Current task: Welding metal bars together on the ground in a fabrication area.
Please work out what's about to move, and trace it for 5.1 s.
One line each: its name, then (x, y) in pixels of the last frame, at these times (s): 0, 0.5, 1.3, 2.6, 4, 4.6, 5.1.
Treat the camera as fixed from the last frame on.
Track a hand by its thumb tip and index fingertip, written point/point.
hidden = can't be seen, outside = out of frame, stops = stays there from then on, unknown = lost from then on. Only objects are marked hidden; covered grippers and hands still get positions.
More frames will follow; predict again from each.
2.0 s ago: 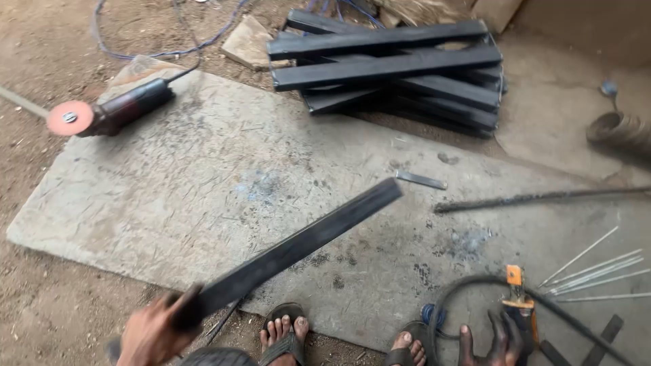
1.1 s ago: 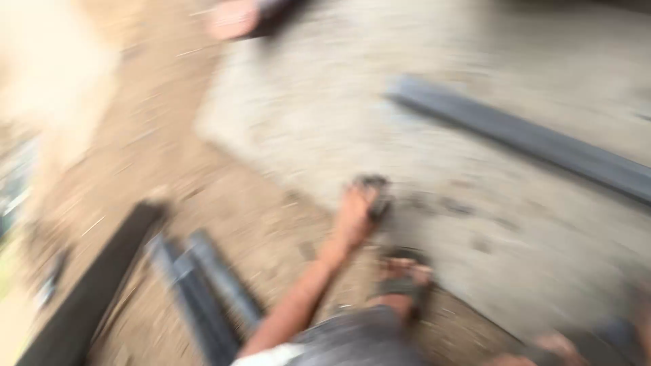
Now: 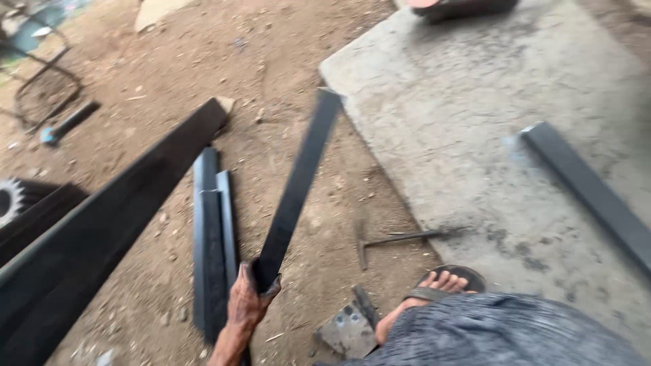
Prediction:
rectangular steel tube: (610, 211) (610, 211) (610, 211) (610, 211) (626, 222) (631, 211) (626, 225)
rectangular steel tube: (292, 198) (582, 250) (588, 250) stops
left hand: (281, 279)/(255, 257) (474, 223)/(501, 216) (499, 196)/(530, 201) (484, 223)/(510, 196) (603, 206)/(634, 201) (612, 213)/(636, 194) (600, 226)/(633, 206)
right hand: (450, 344)/(472, 322) (585, 335)/outside (591, 325)/(625, 316) outside outside outside outside

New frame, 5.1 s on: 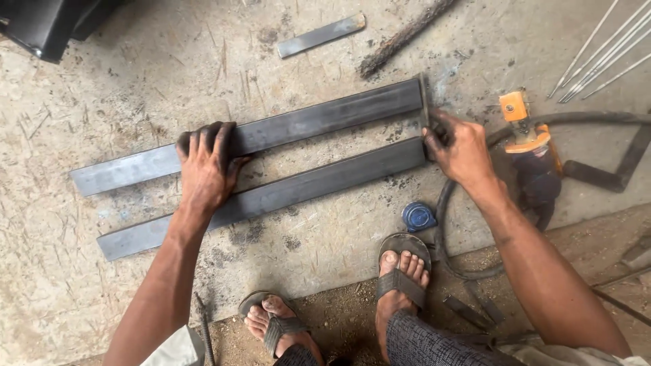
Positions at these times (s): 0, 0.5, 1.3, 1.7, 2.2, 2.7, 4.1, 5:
rectangular steel tube: (250, 136) (254, 131) (257, 122) stops
rectangular steel tube: (264, 198) (264, 198) (272, 184) (268, 174) (268, 179) (270, 179) (265, 184) (265, 184)
small flat steel strip: (426, 114) (422, 110) (423, 98) (422, 100) (418, 102) (418, 100) (414, 107) (410, 99)
long rusty rebar rod: (412, 33) (412, 33) (412, 33) (412, 33) (412, 33) (412, 33) (412, 33) (416, 13)
left hand: (250, 159)/(229, 122) (246, 158)/(229, 119) (271, 207)/(260, 172) (272, 193)/(257, 159) (274, 201)/(260, 166) (275, 201)/(262, 166) (386, 153)/(372, 161) (350, 46)/(358, 41)
right hand: (427, 130)/(432, 110) (422, 128)/(426, 112) (421, 116)/(425, 105) (423, 115)/(425, 106) (417, 107)/(422, 99) (417, 102)/(421, 97) (407, 111)/(415, 107) (409, 113)/(413, 99)

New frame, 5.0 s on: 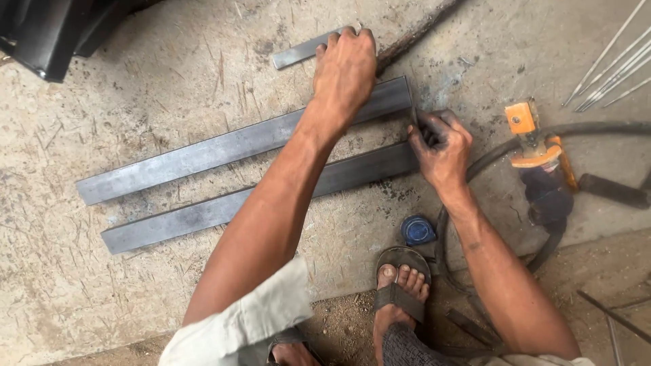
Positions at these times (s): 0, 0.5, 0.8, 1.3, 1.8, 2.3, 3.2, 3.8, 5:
small flat steel strip: (414, 117) (416, 123) (414, 118) (409, 126) (423, 135) (412, 122) (420, 126) (419, 125) (413, 120)
long rusty rebar rod: (422, 28) (446, 18) (449, 24) (416, 44) stops
left hand: (353, 57)/(362, 51) (379, 60)/(379, 62) (382, 61)/(390, 65) (428, 139)/(396, 137) (386, 93)/(387, 75) (360, 79)/(355, 64) (417, 135)/(410, 137) (433, 130)/(408, 136) (415, 139)/(411, 131)
right hand: (412, 131)/(418, 117) (411, 132)/(420, 116) (411, 127)/(419, 112) (473, 159)/(488, 148) (423, 151)/(441, 136) (393, 136)/(419, 95) (434, 169)/(441, 157) (435, 175)/(436, 162) (404, 96)/(406, 80)

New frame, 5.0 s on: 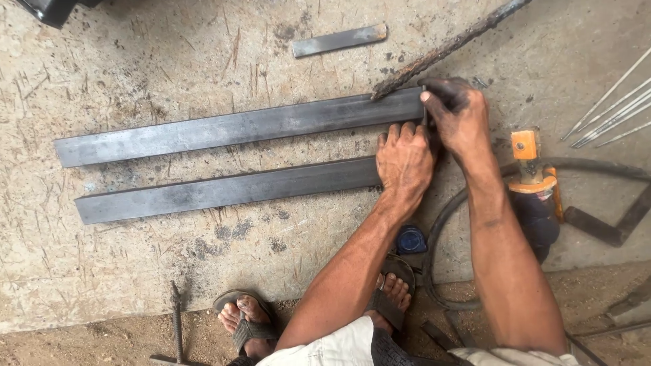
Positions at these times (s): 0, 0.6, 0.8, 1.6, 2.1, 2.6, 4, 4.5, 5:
orange and black electrode holder: (533, 190) (533, 190) (536, 191) (494, 136) (471, 136) stops
left hand: (424, 143)/(421, 135) (422, 139)/(421, 132) (445, 139)/(423, 133) (437, 140)/(422, 135) (432, 151)/(424, 140) (433, 151)/(423, 141) (432, 148)/(426, 142) (442, 149)/(428, 138) (441, 150)/(429, 141)
right hand: (423, 97)/(427, 82) (457, 114)/(479, 92) (509, 191)/(589, 166) (476, 161)/(525, 133) (461, 169)/(507, 124) (460, 166)/(513, 125) (462, 164)/(509, 122) (463, 162)/(516, 124) (464, 167)/(509, 123)

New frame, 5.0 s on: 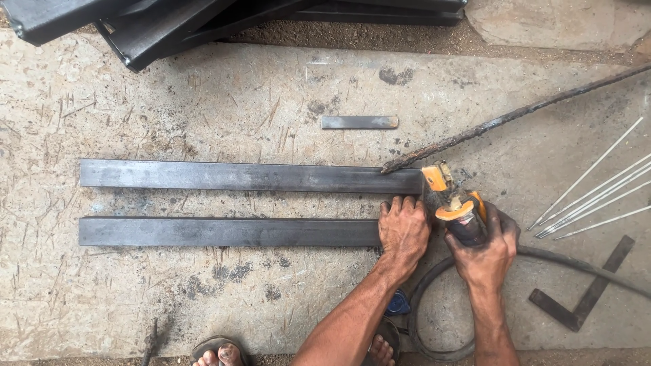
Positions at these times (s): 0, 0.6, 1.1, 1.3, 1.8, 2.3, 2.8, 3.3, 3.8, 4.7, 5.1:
rectangular steel tube: (251, 177) (251, 177) (251, 177) (251, 177) (251, 177) (251, 177) (251, 177) (251, 177) (251, 177) (251, 177) (272, 157)
small flat steel strip: (423, 198) (423, 198) (421, 198) (424, 196) (424, 201) (429, 194) (425, 201) (429, 200) (432, 200) (439, 200) (434, 189)
orange and black electrode holder: (457, 208) (457, 208) (454, 208) (461, 204) (474, 201) (470, 205) (456, 209) (460, 207) (461, 209) (525, 204) (510, 204)
left hand: (428, 219)/(418, 210) (423, 217)/(417, 207) (422, 216)/(415, 207) (419, 217)/(416, 205) (417, 222)/(416, 204) (423, 211)/(422, 204) (423, 218)/(420, 210) (423, 216)/(418, 210) (426, 214)/(421, 210) (354, 185)/(345, 153) (286, 180)/(283, 145)
right hand: (448, 235)/(484, 203) (448, 233)/(487, 205) (446, 234)/(488, 206) (451, 231)/(487, 202) (463, 232)/(480, 212) (456, 230)/(497, 207) (447, 237)/(490, 206) (449, 237)/(492, 203) (445, 233)/(490, 205) (494, 233)/(534, 221) (428, 207)/(435, 203)

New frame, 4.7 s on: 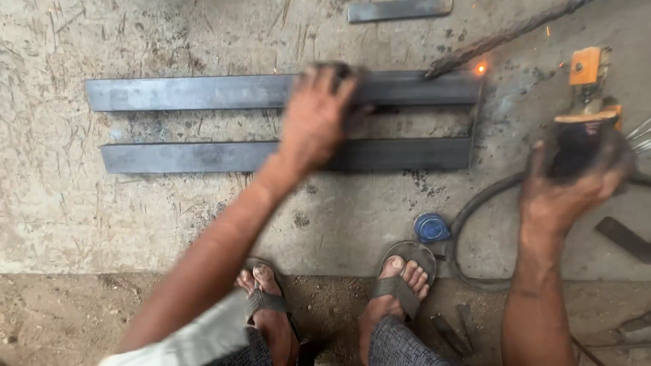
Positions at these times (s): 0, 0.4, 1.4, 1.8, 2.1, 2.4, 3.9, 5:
rectangular steel tube: (283, 91) (278, 83) (276, 87) (290, 98) (301, 98) (301, 101) (293, 84) (288, 94)
small flat steel strip: (475, 120) (470, 106) (464, 108) (454, 118) hidden hidden (475, 110) (467, 113)
orange and black electrode holder: (587, 117) (568, 119) stops
left hand: (373, 108)/(360, 68) (295, 108)/(288, 67) (294, 112)/(284, 70) (294, 116)/(292, 74) (302, 115)/(298, 75) (301, 122)/(297, 80) (300, 108)/(300, 61) (304, 117)/(294, 71)
right hand: (543, 154)/(598, 135) (462, 129)/(471, 124) (453, 119)/(461, 119) (452, 136)/(460, 136) unknown

